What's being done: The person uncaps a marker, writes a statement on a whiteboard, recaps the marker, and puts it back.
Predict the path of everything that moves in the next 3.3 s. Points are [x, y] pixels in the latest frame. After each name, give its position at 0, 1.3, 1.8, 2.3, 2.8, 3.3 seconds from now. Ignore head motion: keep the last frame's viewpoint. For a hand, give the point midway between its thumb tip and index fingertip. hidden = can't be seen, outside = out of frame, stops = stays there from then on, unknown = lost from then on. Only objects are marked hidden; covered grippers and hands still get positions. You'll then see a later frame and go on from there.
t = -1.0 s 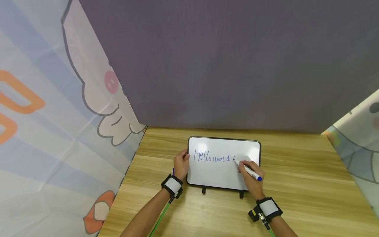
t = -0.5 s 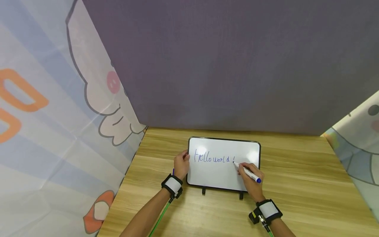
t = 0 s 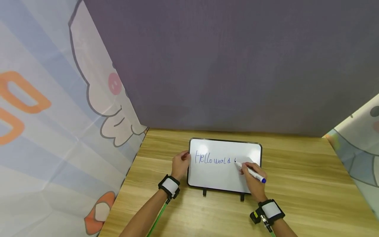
white and blue marker: [252, 172] [246, 164] [235, 166] [235, 164] [236, 164] hidden
blue marker cap: hidden [203, 154] [214, 159] [216, 161] [218, 162] hidden
left hand: [188, 155] [202, 154] [218, 161] [220, 164] [220, 164] unknown
right hand: [245, 167] [237, 159] [225, 163] stops

